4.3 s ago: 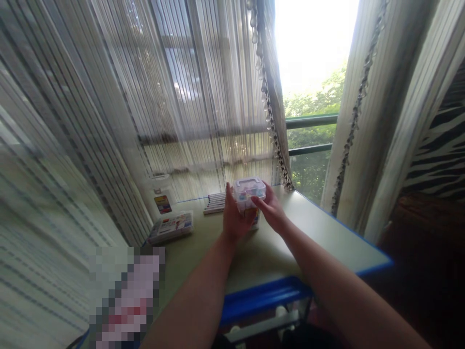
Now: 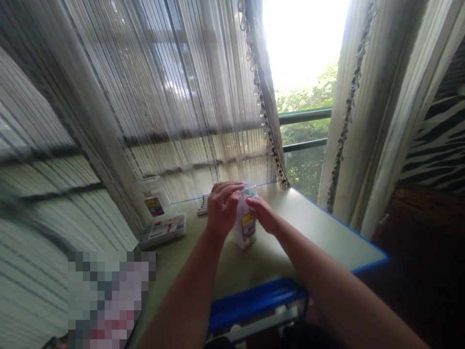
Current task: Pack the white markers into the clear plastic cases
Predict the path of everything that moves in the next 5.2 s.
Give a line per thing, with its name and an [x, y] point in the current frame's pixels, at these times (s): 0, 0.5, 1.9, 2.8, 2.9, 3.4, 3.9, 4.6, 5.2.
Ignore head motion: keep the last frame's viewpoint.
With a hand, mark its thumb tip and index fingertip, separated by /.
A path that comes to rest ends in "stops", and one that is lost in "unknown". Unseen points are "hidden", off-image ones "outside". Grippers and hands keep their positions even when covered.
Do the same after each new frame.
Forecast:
clear plastic case full of markers: [246, 217] [245, 219] [247, 210] [248, 191] [250, 188] [251, 186] [249, 186] [250, 184] [260, 175]
left hand: [236, 191]/[245, 189] [234, 193]/[244, 191] [241, 204]/[228, 186] [246, 211]/[246, 209] [245, 210]/[245, 207] [254, 206]/[244, 210] [247, 202]/[244, 204] [249, 201]/[244, 205] [255, 196]/[256, 198]
right hand: [246, 200]/[237, 196] [246, 201]/[239, 194] [246, 195]/[243, 191] [249, 198]/[257, 196] [251, 198]/[257, 196] [259, 195]/[257, 194] [262, 198]/[260, 202] [258, 195]/[259, 192] [264, 185]/[262, 184]

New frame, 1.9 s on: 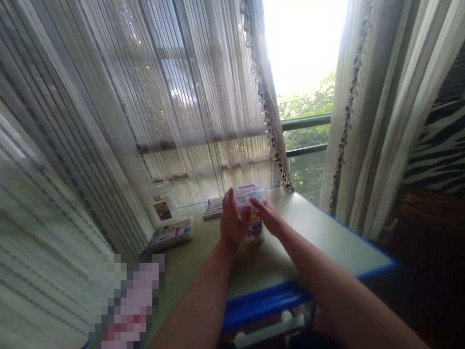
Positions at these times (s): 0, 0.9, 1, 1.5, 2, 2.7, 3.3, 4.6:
clear plastic case full of markers: [252, 213] [252, 196] [254, 193] [255, 191] [254, 190] [255, 188] [263, 179] [262, 178]
left hand: [247, 208]/[233, 191] [251, 215]/[251, 212] [250, 214]/[249, 211] [258, 210]/[249, 214] [252, 206]/[248, 208] [253, 205]/[248, 209] [259, 200]/[260, 202] [257, 196]/[256, 193]
right hand: [251, 199]/[248, 195] [254, 202]/[261, 200] [256, 202]/[261, 200] [263, 199]/[261, 198] [266, 202]/[265, 206] [263, 199]/[263, 196] [268, 189]/[266, 188] [267, 188]/[268, 190]

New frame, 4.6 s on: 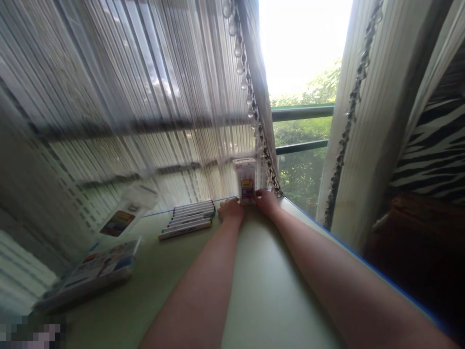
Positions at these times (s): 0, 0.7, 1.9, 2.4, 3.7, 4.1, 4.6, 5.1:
right hand: [252, 195]/[252, 196] [253, 195]/[254, 195] [253, 195]/[254, 196] [255, 195]/[254, 194] [261, 193]/[260, 189] [260, 193]/[259, 190] [262, 184]/[262, 189] [263, 182]/[263, 189]

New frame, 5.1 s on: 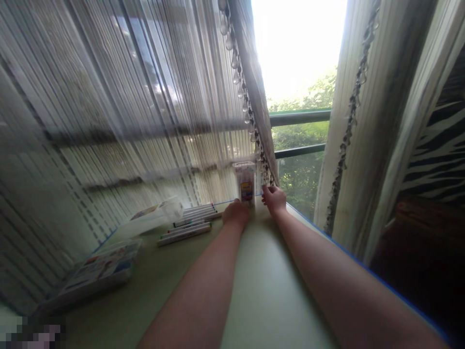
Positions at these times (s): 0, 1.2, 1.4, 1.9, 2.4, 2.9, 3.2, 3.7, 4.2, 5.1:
empty clear plastic case: [150, 217] [150, 217] [150, 217] [150, 217] [150, 217] [150, 217] [150, 217] [150, 217] [150, 217] [142, 231]
left hand: [244, 207]/[240, 207] [201, 219]/[199, 219] [174, 234]/[172, 230] [169, 236]/[174, 226] [185, 230]/[184, 220] [185, 232]/[185, 220] [183, 232]/[183, 221] [180, 232]/[177, 220] [153, 227]/[168, 222] [158, 225]/[161, 222]
right hand: [263, 185]/[263, 193] [267, 198]/[264, 202] [268, 198]/[267, 202] [223, 234]/[231, 238] [230, 228]/[238, 233] [230, 229]/[238, 234] [229, 229]/[237, 235] [229, 229]/[238, 235] [204, 215]/[208, 226] [167, 215]/[170, 216]

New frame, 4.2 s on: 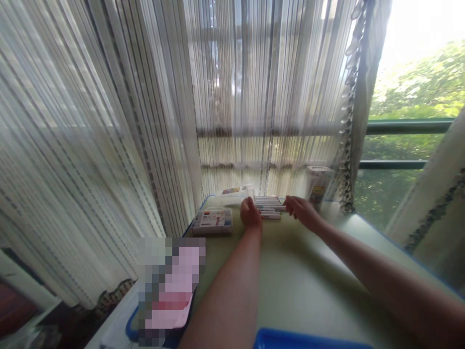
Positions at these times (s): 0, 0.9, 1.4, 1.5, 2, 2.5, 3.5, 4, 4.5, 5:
empty clear plastic case: [235, 196] [232, 200] [235, 200] [236, 200] [239, 200] [258, 187] [281, 192] [298, 203] [310, 208] [313, 213]
left hand: [246, 199]/[250, 198] [248, 198]/[244, 197] [246, 200]/[247, 197] [248, 200]/[248, 197] [254, 207]/[251, 199] [261, 206]/[256, 190] [290, 211]/[256, 185] [306, 221]/[286, 207] [307, 221]/[300, 211] [294, 223]/[293, 208]
right hand: [285, 199]/[284, 209] [248, 193]/[248, 195] [252, 193]/[252, 196] [254, 191]/[254, 196] [255, 191]/[259, 189] [271, 171]/[269, 169] [302, 146]/[288, 148] [320, 159]/[306, 164] [315, 216]/[320, 200] [313, 221]/[317, 204]

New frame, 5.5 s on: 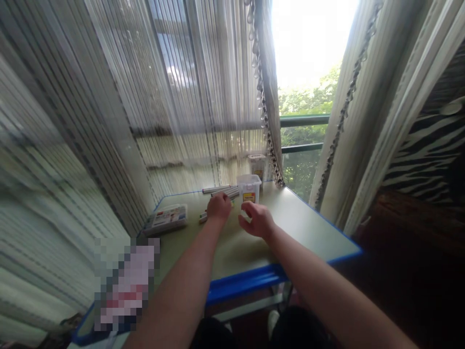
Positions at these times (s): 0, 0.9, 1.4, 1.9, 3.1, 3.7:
white marker with red cap: hidden hidden [215, 197] [208, 183] [256, 191] [259, 198]
left hand: [226, 198]/[227, 199] [216, 208]/[215, 207] [213, 197]/[212, 190] [209, 180]/[206, 176] [253, 200]/[257, 192] [251, 198]/[227, 181]
right hand: [242, 216]/[243, 213] [237, 221]/[239, 223] [235, 220]/[236, 221] [236, 219]/[235, 218] [257, 196]/[260, 181] [263, 191]/[257, 184]

